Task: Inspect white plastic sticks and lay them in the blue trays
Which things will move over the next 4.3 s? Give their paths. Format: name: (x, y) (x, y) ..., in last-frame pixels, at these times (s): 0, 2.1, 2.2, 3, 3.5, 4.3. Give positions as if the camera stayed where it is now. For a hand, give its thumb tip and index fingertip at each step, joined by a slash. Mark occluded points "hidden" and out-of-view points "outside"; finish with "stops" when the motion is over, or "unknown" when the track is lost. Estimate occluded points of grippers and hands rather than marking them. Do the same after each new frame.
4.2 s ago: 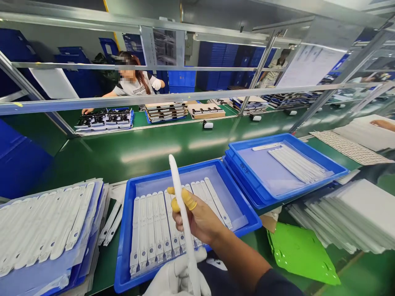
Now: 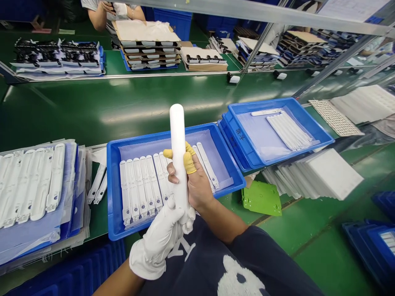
white plastic stick: (180, 164) (180, 170) (179, 170) (183, 188) (213, 161) (235, 171)
left hand: (185, 203)/(184, 205) (187, 205)/(188, 214) (187, 205)/(189, 216) (179, 185)/(180, 155) (175, 203)/(177, 194) (176, 212)/(177, 204)
right hand: (183, 149)/(178, 142) (182, 154)/(173, 149) (183, 154)/(173, 149) (185, 170)/(167, 168) (204, 150)/(204, 147) (229, 158)/(230, 155)

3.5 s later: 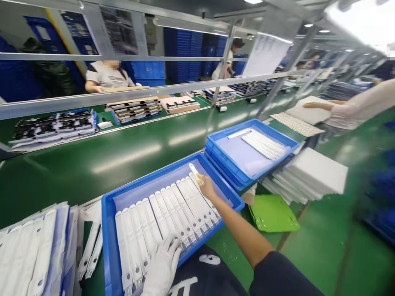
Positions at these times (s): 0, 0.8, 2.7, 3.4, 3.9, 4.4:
white plastic stick: (204, 189) (226, 194) (213, 181) (213, 180) (169, 176) (170, 175)
left hand: (176, 248)/(177, 235) (179, 259)/(179, 248) unknown
right hand: (193, 180)/(193, 177) (217, 182)/(217, 179) (215, 190)/(215, 190) (216, 191)/(213, 190) (178, 177)/(177, 173) (182, 213)/(174, 203)

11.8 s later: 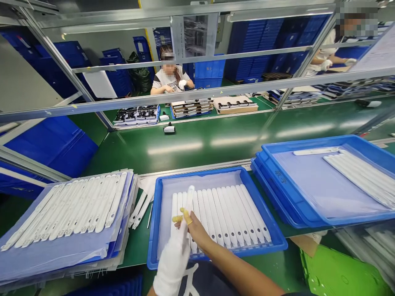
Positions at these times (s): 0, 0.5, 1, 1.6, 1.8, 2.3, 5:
white plastic stick: (186, 219) (199, 234) (198, 234) (194, 205) (189, 201) (187, 207) (157, 226)
white plastic stick: (174, 214) (174, 214) (174, 214) (174, 214) (174, 214) (174, 214) (188, 232)
right hand: (182, 208)/(178, 211) (197, 209)/(185, 225) (205, 197)/(181, 213) (189, 173)/(185, 175) (186, 177)/(187, 169) (185, 191)/(184, 175) (187, 213)/(170, 211)

